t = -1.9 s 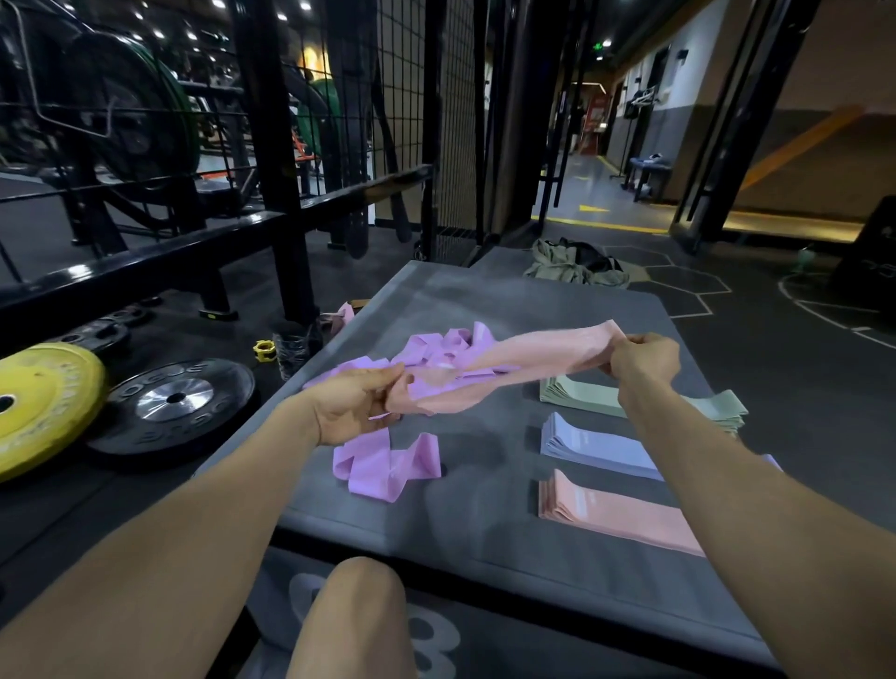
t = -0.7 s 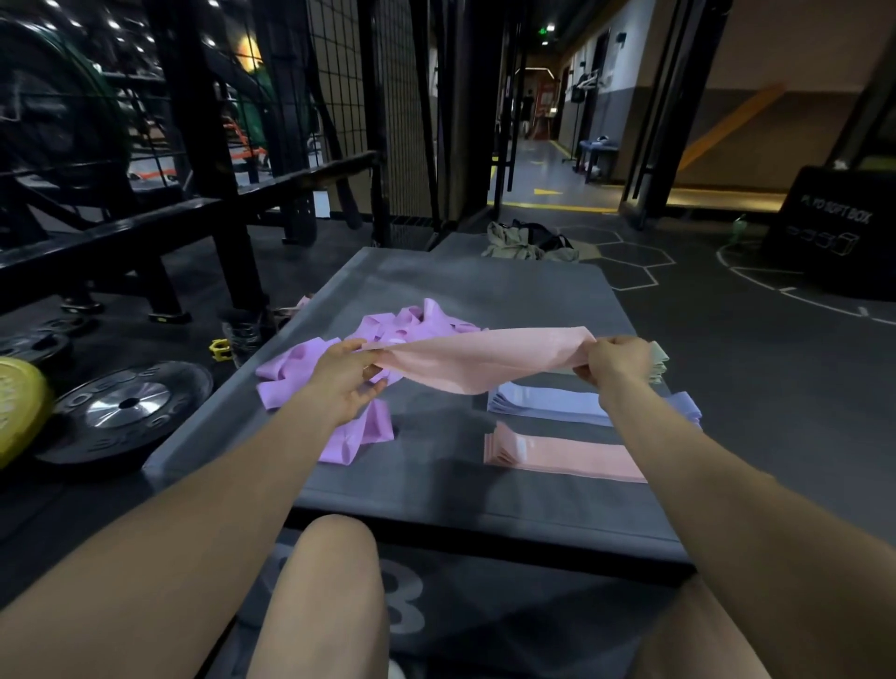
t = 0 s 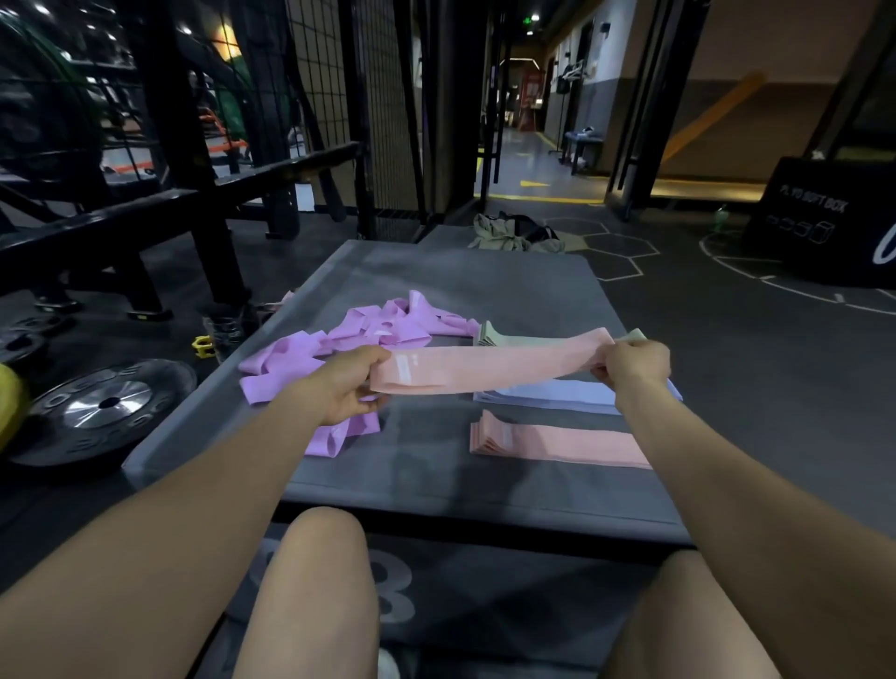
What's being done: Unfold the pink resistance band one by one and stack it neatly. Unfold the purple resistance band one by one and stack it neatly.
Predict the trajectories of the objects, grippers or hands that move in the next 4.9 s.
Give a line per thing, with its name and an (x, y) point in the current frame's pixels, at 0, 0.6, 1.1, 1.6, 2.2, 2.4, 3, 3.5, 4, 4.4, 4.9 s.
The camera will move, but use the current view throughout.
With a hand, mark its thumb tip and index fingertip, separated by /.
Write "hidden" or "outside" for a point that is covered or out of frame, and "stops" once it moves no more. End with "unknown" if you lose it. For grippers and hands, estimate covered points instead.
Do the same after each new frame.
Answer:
pink resistance band: (493, 367) (625, 431) (634, 447) (628, 446) (611, 437) (610, 436) (478, 423) stops
purple resistance band: (340, 433) (340, 433) (340, 433) (340, 433) (340, 433) (340, 433) (340, 433) (340, 433) (329, 421) (299, 365) (314, 338)
left hand: (389, 359)/(395, 362) (486, 399)/(483, 392) (492, 422)/(486, 413) (504, 421)/(483, 403) (493, 464)/(496, 419) (500, 461)/(499, 413) (496, 446)/(490, 403) (340, 410)/(336, 384) (297, 428)/(297, 408) (258, 346)/(253, 353) (299, 283)/(298, 286)
right hand: (616, 357)/(605, 356) (713, 425)/(702, 412) (723, 447)/(712, 440) (692, 428)/(700, 410) (570, 463)/(563, 421) (569, 463)/(562, 417) (558, 439)/(554, 412) (420, 409)/(420, 381) (355, 394)/(358, 396) (341, 318)/(335, 324) (327, 277)/(316, 273)

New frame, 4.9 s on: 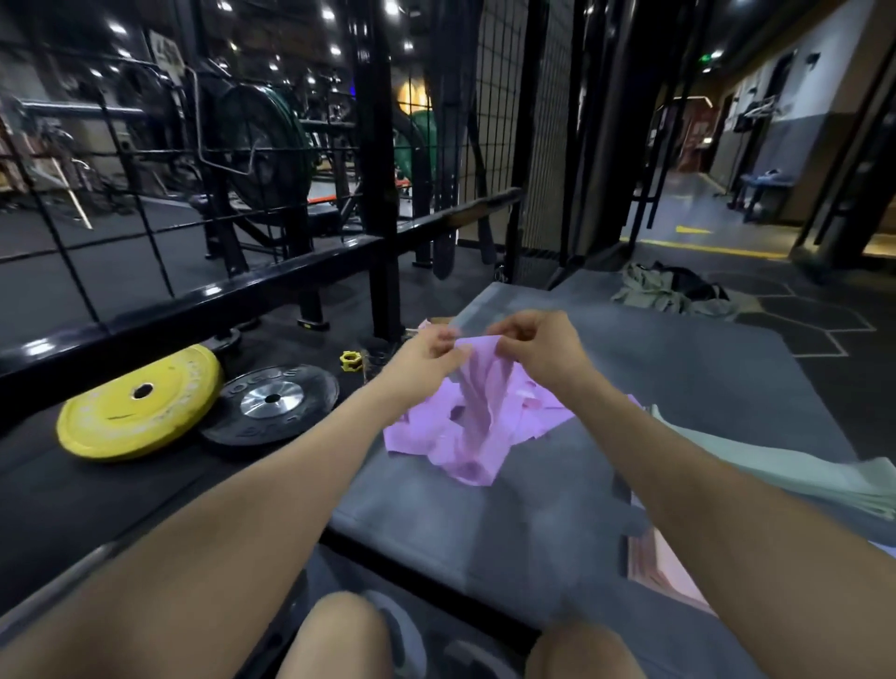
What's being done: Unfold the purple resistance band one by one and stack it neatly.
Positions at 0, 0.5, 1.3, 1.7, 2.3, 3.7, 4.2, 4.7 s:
purple resistance band: (479, 413) (484, 409) (400, 428) (395, 422) (405, 417) (478, 444) (462, 485) (470, 488)
left hand: (468, 347)/(465, 347) (477, 336)/(478, 329) (434, 307)/(444, 296) (411, 305)/(427, 290) (427, 318)/(431, 322) (374, 441)/(368, 419) (363, 471)/(358, 455) (372, 466)/(365, 454)
right hand: (499, 345)/(488, 340) (490, 324)/(502, 347) (447, 320)/(447, 332) (431, 385)/(439, 382) (461, 322)/(436, 317) (597, 414)/(592, 421) (576, 471)/(589, 483) (586, 483)/(600, 487)

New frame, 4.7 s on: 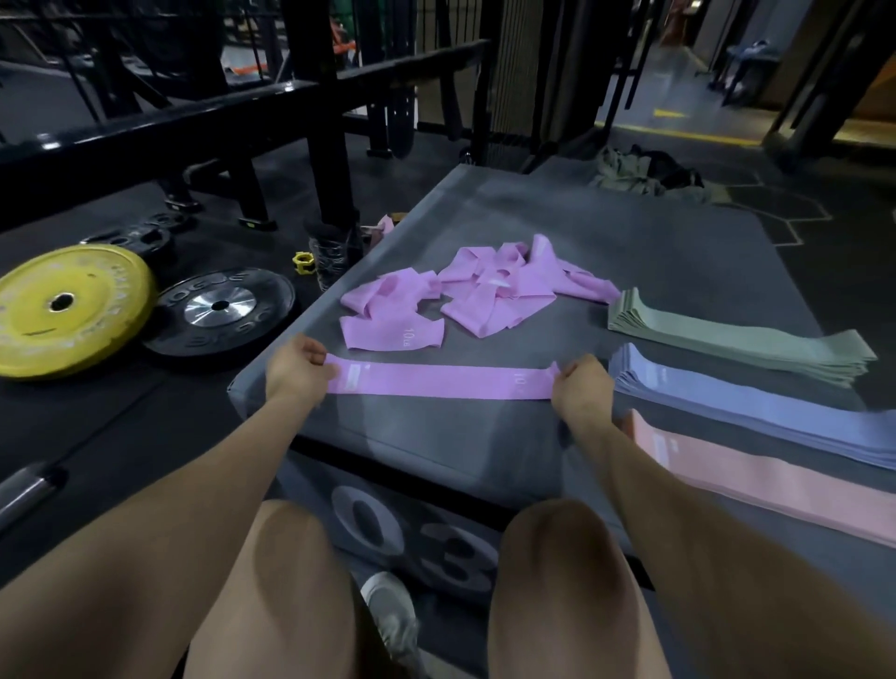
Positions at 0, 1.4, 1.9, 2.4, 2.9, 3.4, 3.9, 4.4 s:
purple resistance band: (392, 332) (411, 275) (425, 199) (444, 173) (445, 174) (471, 191) (464, 217) (461, 262)
left hand: (332, 365)/(322, 353) (380, 260)/(381, 260) (419, 104)/(428, 100) (439, 73)/(432, 59) (445, 66)/(443, 73) (358, 273)/(361, 276) (351, 238)/(354, 232) (379, 239)/(384, 219)
right hand: (562, 370)/(575, 373) (447, 271)/(440, 267) (440, 112)/(434, 118) (453, 6)/(454, 29) (474, 15)/(475, 63) (584, 99)/(569, 131) (593, 188)/(583, 219) (558, 174)/(566, 204)

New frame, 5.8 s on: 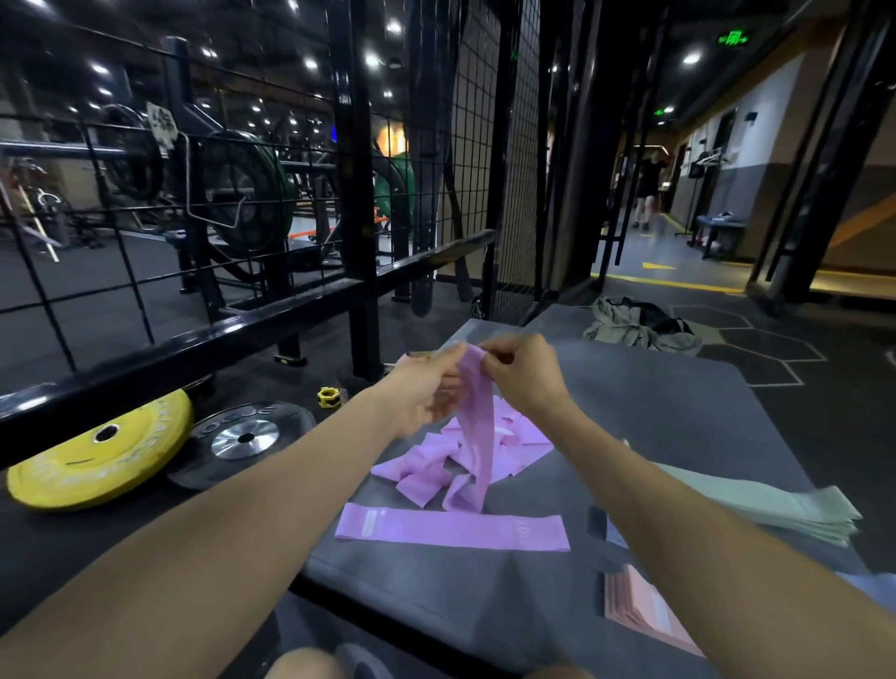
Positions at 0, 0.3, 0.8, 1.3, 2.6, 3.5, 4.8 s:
purple resistance band: (476, 424) (455, 447) (436, 435) (431, 450) (449, 529) stops
purple resistance band: (419, 472) (419, 472) (419, 472) (419, 472) (419, 472) (419, 472) (446, 384)
left hand: (468, 344)/(464, 372) (453, 364)/(445, 369) (384, 346)/(381, 348) (340, 383)/(336, 389) (345, 515)/(338, 512) (412, 487)/(403, 465) (441, 322)/(429, 313)
right hand: (488, 357)/(473, 362) (482, 375)/(461, 357) (433, 426)/(442, 418) (486, 482)/(492, 471) (560, 521)/(565, 515) (472, 499)/(477, 477) (443, 325)/(448, 328)

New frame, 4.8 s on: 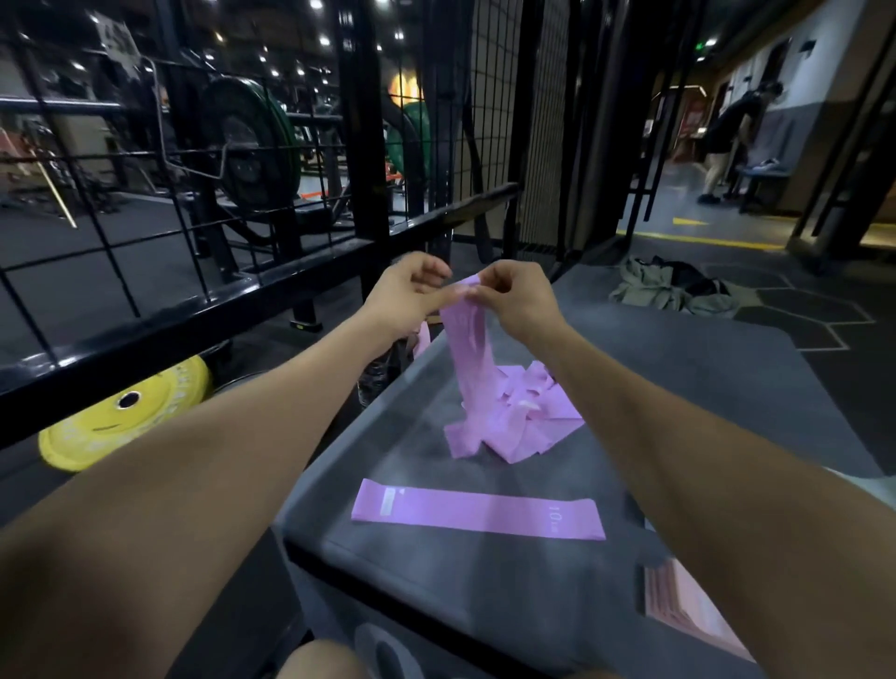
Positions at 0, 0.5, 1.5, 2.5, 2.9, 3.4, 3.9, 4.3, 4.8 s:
purple resistance band: (470, 361) (461, 353) (439, 408) (450, 402) (423, 431) (479, 398) (495, 376) (485, 447) (475, 510)
left hand: (463, 287)/(450, 277) (444, 244)/(452, 248) (348, 320)/(355, 320) (329, 353)/(326, 351) (381, 334)/(391, 341) (468, 291)/(471, 299) (495, 404)/(482, 395) (413, 459)/(395, 469) (377, 476)/(365, 476)
right hand: (466, 291)/(471, 294) (467, 333)/(486, 330) (526, 438)/(530, 442) (553, 423)/(539, 416) (547, 441)/(524, 447) (477, 289)/(477, 294) (577, 278)/(567, 290) (615, 414)/(620, 419) (596, 485)/(606, 501)

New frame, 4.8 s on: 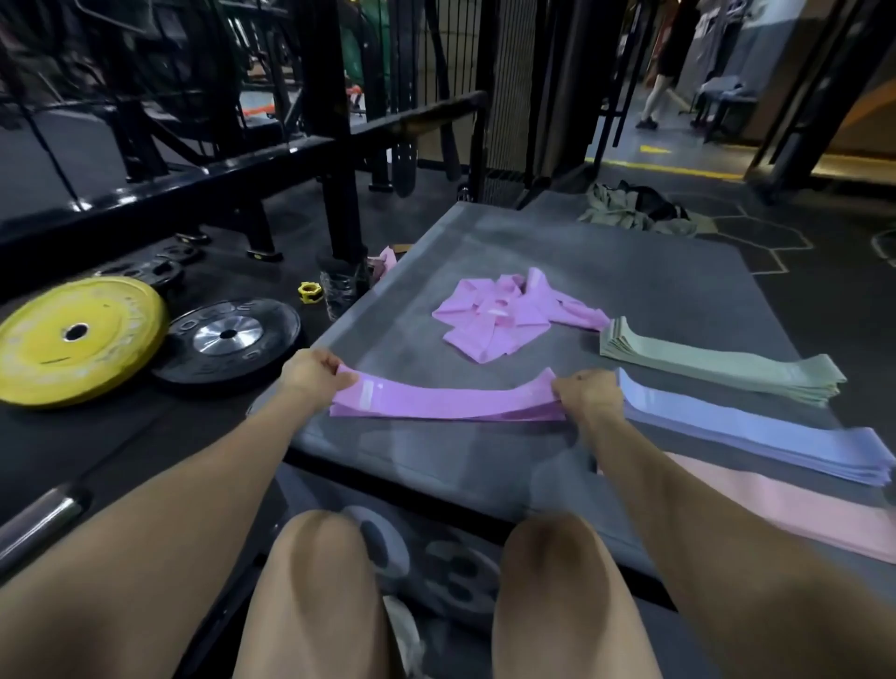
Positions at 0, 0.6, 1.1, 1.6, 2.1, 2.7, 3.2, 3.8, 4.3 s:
purple resistance band: (490, 333) (490, 333) (490, 333) (490, 333) (490, 333) (490, 317) (490, 256) (434, 234) (462, 255)
left hand: (353, 376)/(341, 377) (353, 390)/(339, 383) (393, 425)/(391, 373) (405, 401)/(397, 375) (462, 328)/(460, 318) (473, 291)/(471, 295) (461, 199)/(461, 190) (426, 112)/(432, 101) (436, 137)/(434, 137)
right hand: (559, 375)/(567, 390) (562, 405)/(566, 409) (486, 424)/(486, 382) (493, 400)/(495, 372) (513, 321)/(512, 319) (504, 292)/(492, 291) (490, 192)/(478, 191) (457, 179)/(457, 181) (484, 138)/(471, 139)

